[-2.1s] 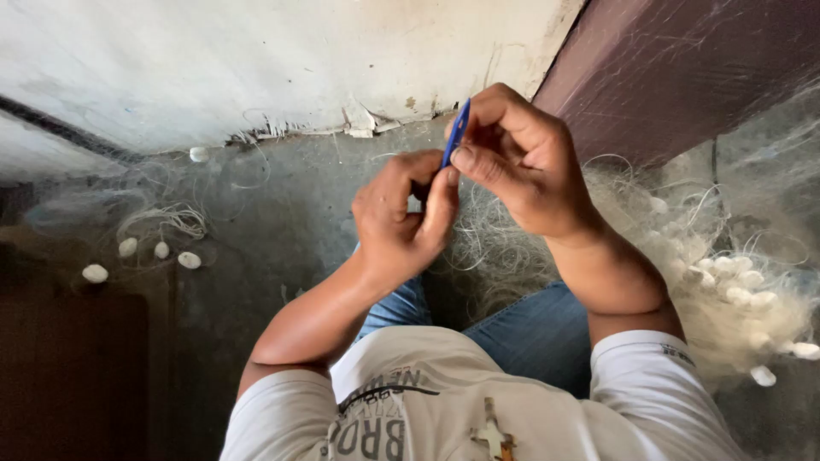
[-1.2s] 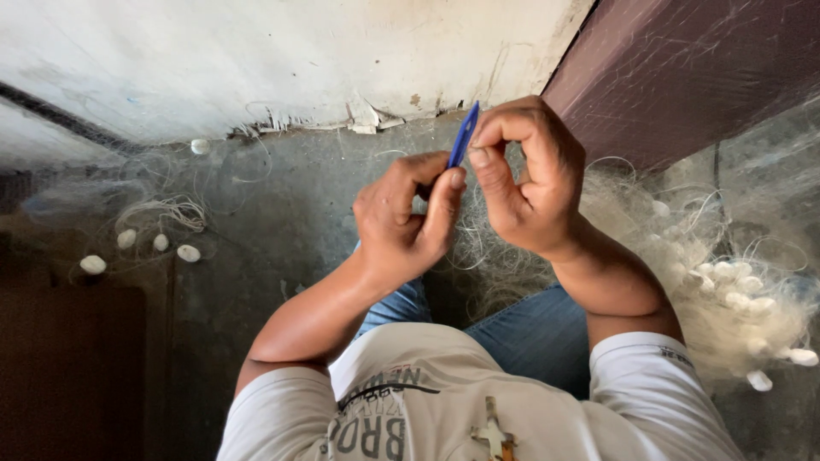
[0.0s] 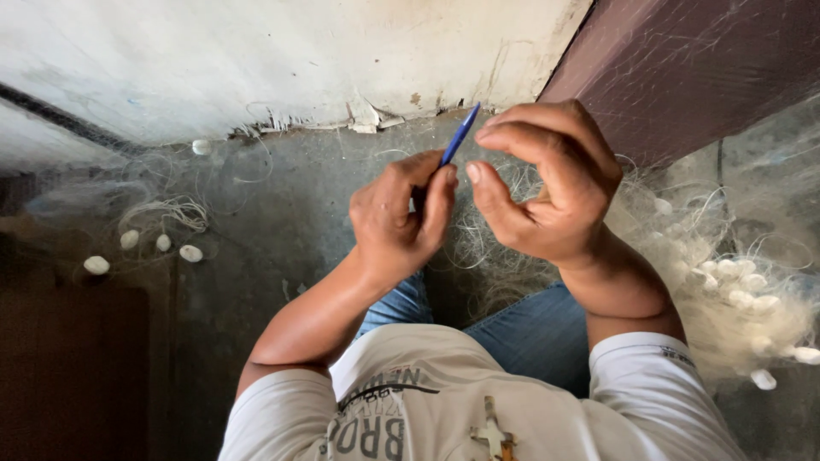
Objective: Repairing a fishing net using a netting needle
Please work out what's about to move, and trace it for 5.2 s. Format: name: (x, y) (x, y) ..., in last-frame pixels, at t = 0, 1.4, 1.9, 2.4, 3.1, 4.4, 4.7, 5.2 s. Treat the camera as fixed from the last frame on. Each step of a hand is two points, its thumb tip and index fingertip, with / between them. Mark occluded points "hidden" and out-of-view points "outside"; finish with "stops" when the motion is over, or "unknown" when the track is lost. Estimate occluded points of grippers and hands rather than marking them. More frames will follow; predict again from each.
blue plastic netting needle: (445, 160) (438, 159) (438, 152) (440, 153) (473, 139) (506, 105) stops
left hand: (445, 174)/(441, 161) (427, 175)/(436, 153) (425, 172)/(432, 135) (424, 172)/(439, 134) (449, 189)/(450, 157) (448, 186)/(468, 170) (452, 193)/(463, 175) (450, 198)/(457, 175)
right hand: (479, 154)/(485, 136) (477, 152)/(479, 151) (472, 153)/(467, 148) (496, 142)/(475, 108) (497, 113)/(493, 121) (530, 88)/(522, 96) stops

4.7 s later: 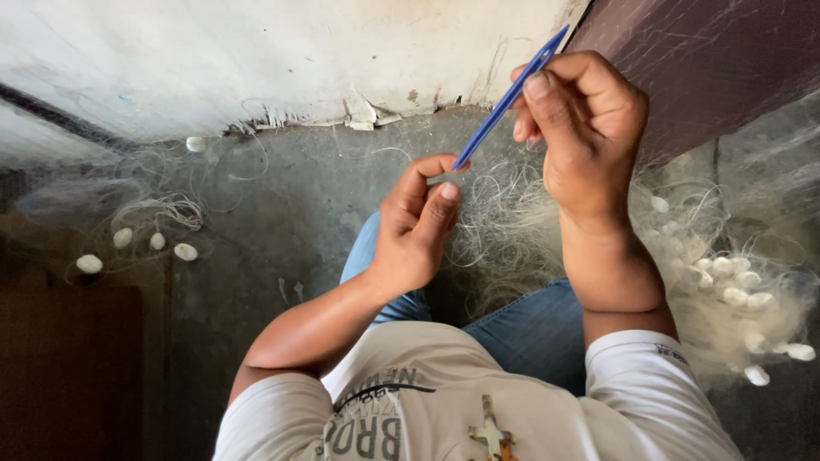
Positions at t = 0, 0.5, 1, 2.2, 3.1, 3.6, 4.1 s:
blue plastic netting needle: (510, 97) (510, 98) (517, 94) (488, 135) (455, 152) (488, 89) (526, 49)
left hand: (452, 188)/(463, 170) (449, 192)/(457, 170) (444, 189)/(459, 175) (448, 179)/(448, 169) (421, 147)/(419, 138) (432, 191)/(449, 177) (479, 259)/(500, 225)
right hand: (534, 76)/(526, 85) (533, 75)/(526, 84) (541, 72)/(536, 82) (491, 114)/(485, 123) (465, 152)/(447, 140) (489, 98)/(483, 88) (525, 62)/(524, 39)

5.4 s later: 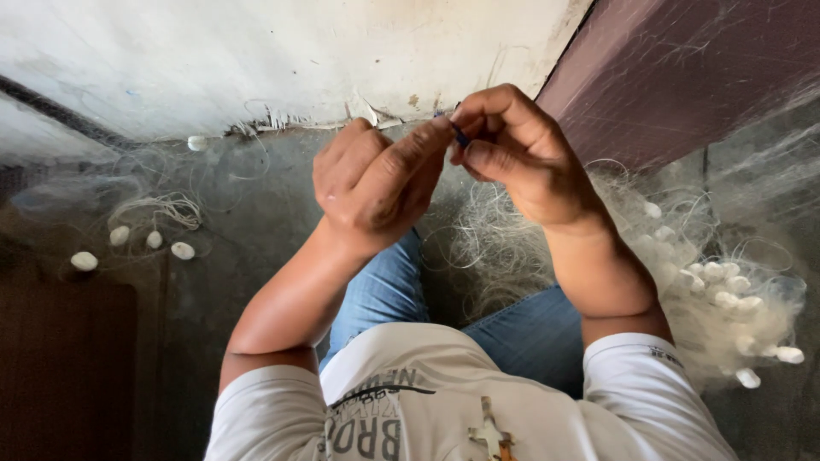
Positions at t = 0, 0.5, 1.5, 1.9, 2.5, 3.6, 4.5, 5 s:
blue plastic netting needle: (461, 138) (459, 147) (543, 141) (502, 188) (502, 230) (554, 273) (556, 151) (539, 178)
left hand: (437, 136)/(439, 123) (436, 149)/(440, 142) (476, 228)/(480, 221) (437, 195)/(442, 184) (483, 217)/(482, 202) (446, 416)/(474, 426) (490, 233)/(489, 230) (480, 209)/(496, 204)
right hand: (469, 152)/(458, 121) (460, 159)/(462, 137) (551, 148)/(547, 106) (504, 196)/(481, 193) (517, 243)/(506, 220) (545, 288)/(551, 263) (563, 152)/(559, 125) (547, 173)/(523, 162)

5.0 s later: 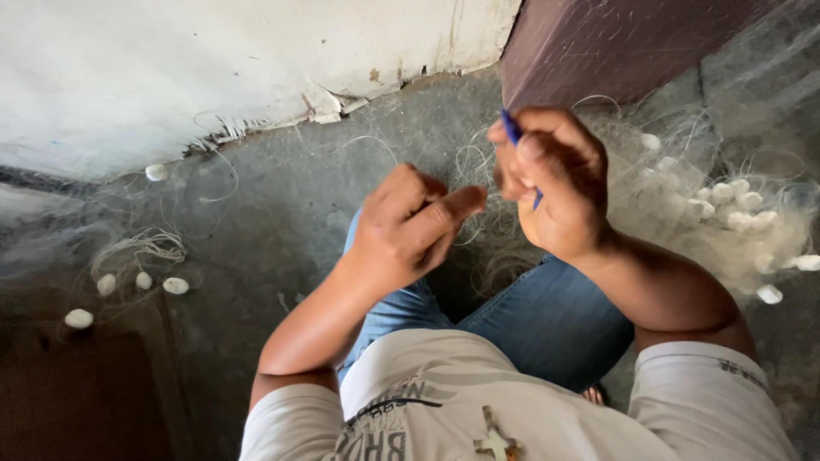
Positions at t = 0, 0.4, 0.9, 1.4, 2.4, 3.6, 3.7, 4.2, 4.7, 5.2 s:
blue plastic netting needle: (521, 154) (472, 188) (467, 179) (470, 176) (485, 162) (510, 189) (524, 158) (521, 168) (466, 208) (454, 195)
left hand: (462, 202)/(478, 192) (453, 187)/(433, 151) (443, 176)/(440, 150) (437, 168)/(444, 152) (448, 182)/(444, 159) (452, 203)/(462, 211) (485, 261)/(499, 246) (470, 223)/(446, 251) (441, 209)/(429, 199) (434, 198)/(434, 190)
right hand: (529, 148)/(500, 136) (488, 195)/(464, 171) (479, 194)/(475, 174) (474, 191)/(475, 174) (490, 178)/(495, 158) (511, 198)/(511, 175) (530, 164)/(517, 116) (531, 173)/(507, 137) (483, 221)/(477, 193) (459, 201)/(464, 189)

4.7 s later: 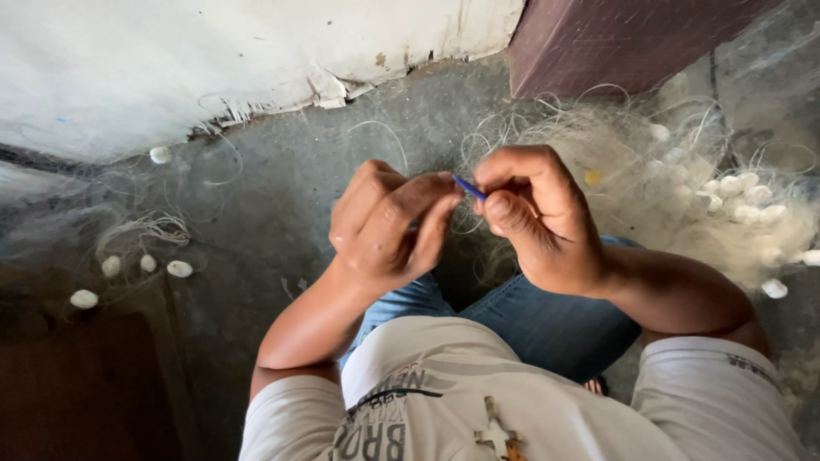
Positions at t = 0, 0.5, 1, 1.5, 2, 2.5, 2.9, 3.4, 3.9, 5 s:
blue plastic netting needle: (478, 195) (464, 182) (496, 143) (524, 147) (480, 176) (473, 181) (523, 145) (509, 150) (475, 175) (539, 137)
left hand: (453, 195)/(441, 184) (446, 183)/(446, 175) (483, 199)/(473, 204) (469, 197)/(448, 219) (463, 176)/(450, 141) (454, 171)/(451, 147) (499, 236)/(509, 224) (460, 190)/(468, 175) (455, 175)/(447, 161) (501, 224)/(508, 216)
right hand: (495, 208)/(489, 180) (469, 188)/(474, 176) (497, 128)/(494, 113) (532, 128)/(509, 121) (493, 184)/(483, 159) (472, 194)/(482, 175) (522, 144)/(526, 112) (515, 148)/(489, 131) (489, 180)/(479, 162) (548, 132)/(545, 102)

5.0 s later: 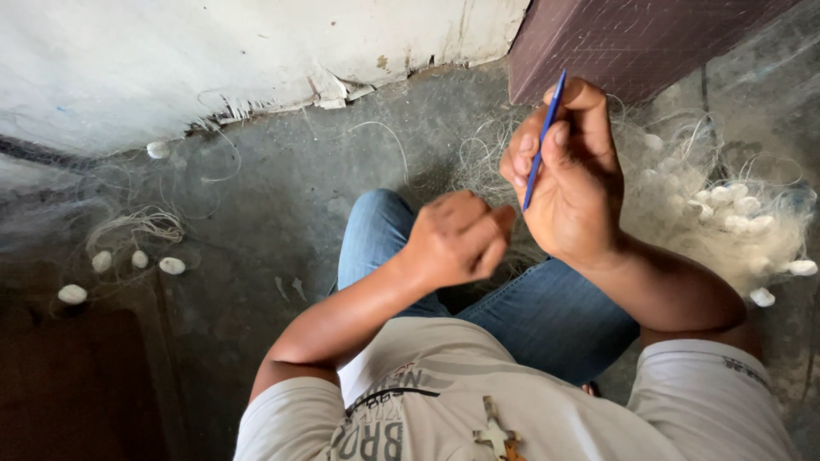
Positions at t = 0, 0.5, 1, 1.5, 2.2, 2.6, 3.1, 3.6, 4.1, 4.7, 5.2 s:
blue plastic netting needle: (543, 140) (486, 172) (477, 174) (519, 148) (493, 157) (479, 178) (475, 186) (531, 147) (507, 166) (479, 176) (475, 181)
left hand: (502, 225)/(509, 218) (461, 169)/(464, 153) (457, 166)/(455, 158) (506, 251)/(513, 238) (461, 175)/(463, 164) (458, 186)/(461, 171) (457, 189)/(460, 175) (503, 242)/(499, 240) (468, 179)/(476, 168) (463, 179)/(462, 165) (462, 181)/(457, 170)
right hand: (553, 134)/(550, 106) (500, 167)/(491, 151) (475, 189)/(486, 171) (519, 147)/(512, 104) (507, 168)/(477, 136) (493, 186)/(486, 171) (477, 200)/(487, 184) (533, 133)/(533, 120) (507, 156)/(477, 148) (490, 183)/(488, 166) (476, 193)/(487, 176)

